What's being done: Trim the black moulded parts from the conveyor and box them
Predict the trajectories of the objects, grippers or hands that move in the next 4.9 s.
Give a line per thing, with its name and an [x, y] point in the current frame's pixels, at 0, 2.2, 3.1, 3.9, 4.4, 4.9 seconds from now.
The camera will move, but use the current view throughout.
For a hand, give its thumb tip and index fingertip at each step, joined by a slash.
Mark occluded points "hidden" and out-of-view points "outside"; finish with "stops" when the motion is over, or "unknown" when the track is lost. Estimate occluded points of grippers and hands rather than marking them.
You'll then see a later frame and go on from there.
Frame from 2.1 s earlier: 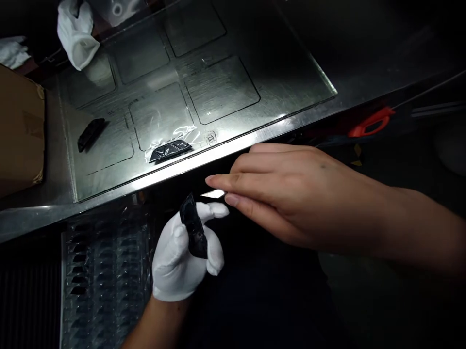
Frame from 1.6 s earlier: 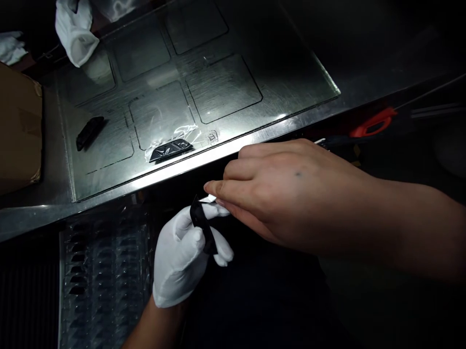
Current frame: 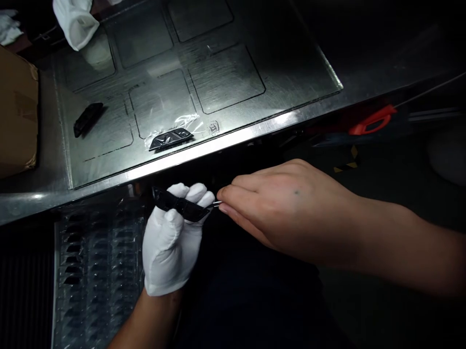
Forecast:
craft knife with cream handle marked A06: [217, 204] [296, 65] stops
black moulded part: [181, 205] [224, 186] [220, 183] [183, 182] [184, 187] [165, 108]
red air blow gun: [373, 121] [373, 186] [304, 203] [378, 120] stops
left hand: [176, 206]/[182, 189] [224, 188]/[225, 186] [231, 194]/[229, 190] [171, 183]/[179, 162] [198, 191]/[190, 167] [129, 145]/[107, 114]
right hand: [236, 204]/[237, 209] [356, 198]/[342, 178] [307, 211]/[302, 212] [297, 149]/[295, 152] [209, 192]/[207, 192] [182, 96]/[190, 103]

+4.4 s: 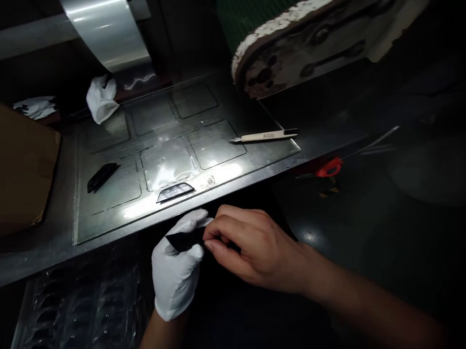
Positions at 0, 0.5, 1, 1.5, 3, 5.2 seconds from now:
craft knife with cream handle marked A06: [264, 137] [264, 137] [257, 133] [248, 129] [237, 133] hidden
black moulded part: [186, 238] [170, 168] stops
left hand: [200, 242]/[192, 220] [140, 203]/[127, 184] [140, 196]/[134, 180] [136, 184]/[131, 171] [171, 193]/[187, 182] unknown
right hand: [210, 245]/[207, 243] [184, 163]/[190, 165] [203, 151]/[207, 154] [248, 133]/[241, 128] [249, 131]/[235, 129] unknown

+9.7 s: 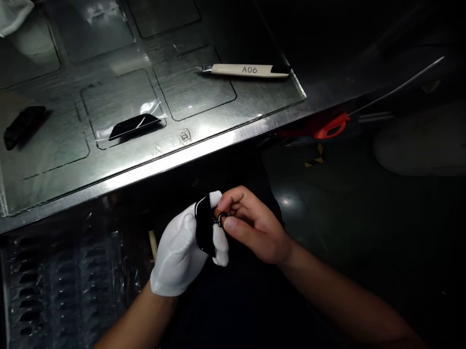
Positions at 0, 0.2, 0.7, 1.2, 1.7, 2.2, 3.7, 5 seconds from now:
black moulded part: [205, 226] [203, 226] [203, 226] [202, 225] [205, 224] [212, 210] [214, 234] [198, 230]
left hand: [188, 211]/[221, 196] [185, 214]/[214, 196] [185, 214]/[215, 200] [187, 214]/[218, 201] [188, 210]/[221, 205] [175, 208]/[228, 209] [220, 250]/[227, 218] [188, 228]/[219, 216]
right hand: [224, 223]/[221, 212] [221, 224]/[220, 213] [220, 220]/[218, 223] [219, 218]/[221, 225] [221, 215]/[224, 225] [226, 219]/[223, 215] [222, 223]/[224, 224] [214, 226]/[210, 223]

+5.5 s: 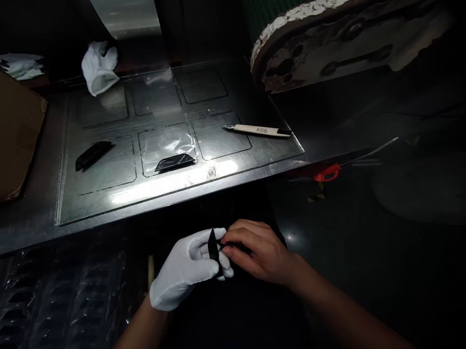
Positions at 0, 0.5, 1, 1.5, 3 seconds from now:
black moulded part: [214, 252] [207, 230] [204, 230] [202, 230] [263, 240]
small black plastic sprue: [222, 245] [234, 203] hidden hidden hidden
left hand: [223, 266]/[226, 234] [218, 250]/[219, 218] unknown
right hand: [225, 251]/[221, 246] [238, 209]/[236, 204] unknown

